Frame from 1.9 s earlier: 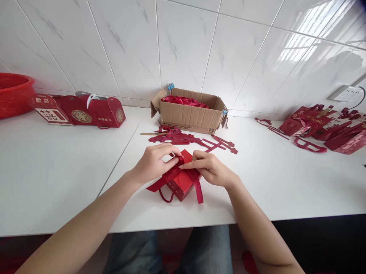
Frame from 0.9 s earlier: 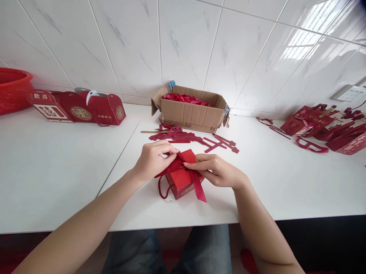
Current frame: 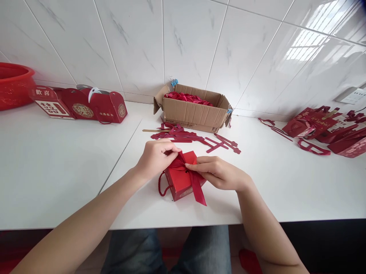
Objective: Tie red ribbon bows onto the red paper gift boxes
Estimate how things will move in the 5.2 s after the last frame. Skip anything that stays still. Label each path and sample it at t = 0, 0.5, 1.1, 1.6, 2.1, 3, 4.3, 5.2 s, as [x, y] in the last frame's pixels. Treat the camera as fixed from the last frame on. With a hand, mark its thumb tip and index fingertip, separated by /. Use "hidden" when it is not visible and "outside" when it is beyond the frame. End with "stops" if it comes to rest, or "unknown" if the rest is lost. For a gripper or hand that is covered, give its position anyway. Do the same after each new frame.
left hand: [176, 149]/[180, 154] [175, 151]/[179, 154] [173, 151]/[182, 151] [172, 152]/[176, 153] [171, 157]/[175, 152] [176, 171]/[186, 173] [175, 159]/[182, 158] [176, 158]/[182, 158]
right hand: [201, 171]/[183, 170] [200, 169]/[183, 170] [197, 167]/[185, 163] [200, 166]/[189, 163] [197, 170]/[178, 163] [197, 169]/[179, 163] [205, 173]/[200, 159] [198, 159]/[193, 150]

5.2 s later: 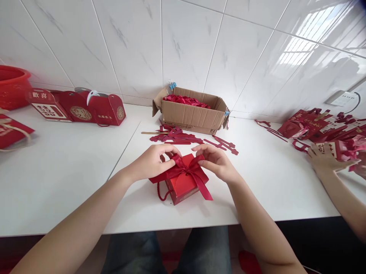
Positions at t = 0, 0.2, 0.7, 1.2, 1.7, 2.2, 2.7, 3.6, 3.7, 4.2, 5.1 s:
red gift box with red cord handle: [184, 181] [184, 181] [184, 180] [183, 180] [183, 179] [182, 176] [181, 176] [181, 176] [181, 176] [185, 174] [192, 177]
red satin ribbon bow: [186, 170] [186, 169] [185, 166] [185, 167] [185, 167] [183, 163] [182, 164] [182, 164] [182, 164] [188, 162] [194, 165]
left hand: [176, 160]/[182, 160] [178, 159]/[182, 161] [171, 156]/[179, 150] [173, 162]/[183, 159] [173, 155]/[182, 152] [172, 153]/[175, 151] [168, 154]/[173, 149] [167, 154]/[175, 144] [167, 154]/[175, 144] [173, 154]/[177, 144] [177, 153]/[183, 146]
right hand: [198, 161]/[192, 152] [200, 160]/[191, 154] [204, 160]/[187, 158] [201, 157]/[190, 153] [203, 159]/[189, 152] [204, 160]/[187, 164] [201, 162]/[182, 165] [198, 163]/[183, 168] [198, 163]/[184, 168] [207, 157]/[195, 144] [222, 180]/[205, 144]

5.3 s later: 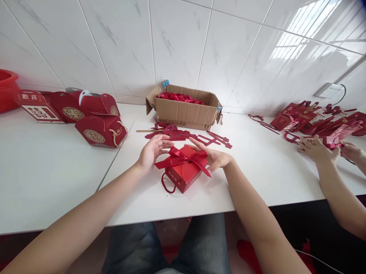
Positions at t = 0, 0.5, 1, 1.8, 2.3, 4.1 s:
red gift box with red cord handle: [185, 170] [238, 125] [243, 135] [235, 122] stops
red satin ribbon bow: [188, 159] [245, 111] [248, 126] [241, 117] stops
red gift box with gold rope handle: [101, 131] [101, 131] [101, 131] [99, 128] [104, 126] [180, 147]
left hand: [162, 137]/[169, 138] [162, 138]/[163, 141] [168, 143]/[165, 143] [135, 129]/[105, 114] [118, 132]/[74, 113] [180, 164]/[171, 133]
right hand: [208, 176]/[189, 139] [244, 128]/[248, 121] [246, 134]/[258, 136] [237, 137]/[238, 135] [236, 137]/[239, 133] unknown

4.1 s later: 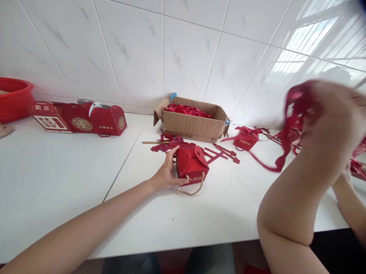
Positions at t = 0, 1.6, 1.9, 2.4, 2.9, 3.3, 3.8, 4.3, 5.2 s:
red gift box with gold rope handle: [192, 164] [188, 165] [183, 166] [184, 167] [184, 167] [185, 165] [185, 165] [185, 166] [187, 173]
red satin ribbon: hidden hidden [217, 152] [216, 153] [210, 154] [214, 154] [211, 156] [204, 152] [209, 157]
left hand: [189, 181]/[180, 146] [181, 182]/[177, 146] [175, 180]/[178, 146] [176, 181]/[180, 146] [177, 181]/[180, 147] [179, 181]/[177, 146] [178, 182]/[177, 147] [178, 182]/[177, 147] [179, 189]/[182, 151]

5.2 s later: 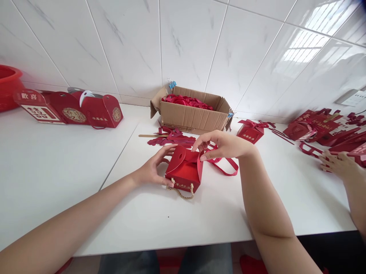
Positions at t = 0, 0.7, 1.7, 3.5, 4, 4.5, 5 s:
red gift box with gold rope handle: [185, 170] [184, 175] [188, 178] [190, 175] stops
red satin ribbon: [208, 154] [207, 158] [206, 165] [193, 155] [187, 157] [190, 158] [195, 159]
left hand: [175, 187]/[179, 146] [171, 191]/[182, 145] [171, 152]/[166, 150] [123, 36]/[129, 46] unknown
right hand: [201, 161]/[193, 154] [205, 166]/[197, 164] [185, 155]/[191, 147] [218, 164]/[210, 148] [214, 158]/[216, 158] [244, 142]/[240, 144] [263, 123]/[240, 125]

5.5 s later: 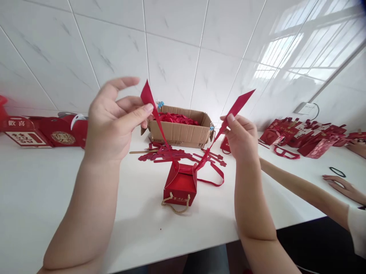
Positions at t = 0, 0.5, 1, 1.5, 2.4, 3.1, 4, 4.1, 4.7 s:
red gift box with gold rope handle: [181, 184] [181, 184] [181, 184] [181, 184] [184, 188] [181, 184] [186, 187] stops
red satin ribbon: [186, 167] [185, 168] [186, 167] [187, 167] [196, 121] [197, 123] [208, 127] [206, 126] [195, 118]
left hand: [157, 111]/[147, 85] [185, 91]/[181, 91] [194, 86]/[188, 90] [194, 85]/[189, 88] [208, 96]/[204, 93] [204, 138]/[197, 139] [209, 127]/[206, 121] [206, 123]/[206, 118] [200, 105]/[197, 108]
right hand: [228, 115]/[218, 121] [214, 104]/[210, 112] [216, 102]/[210, 110] [213, 103]/[207, 111] [198, 101]/[195, 113] [193, 118]/[195, 121] [209, 112]/[201, 112] [206, 114]/[203, 110] [200, 116]/[197, 121]

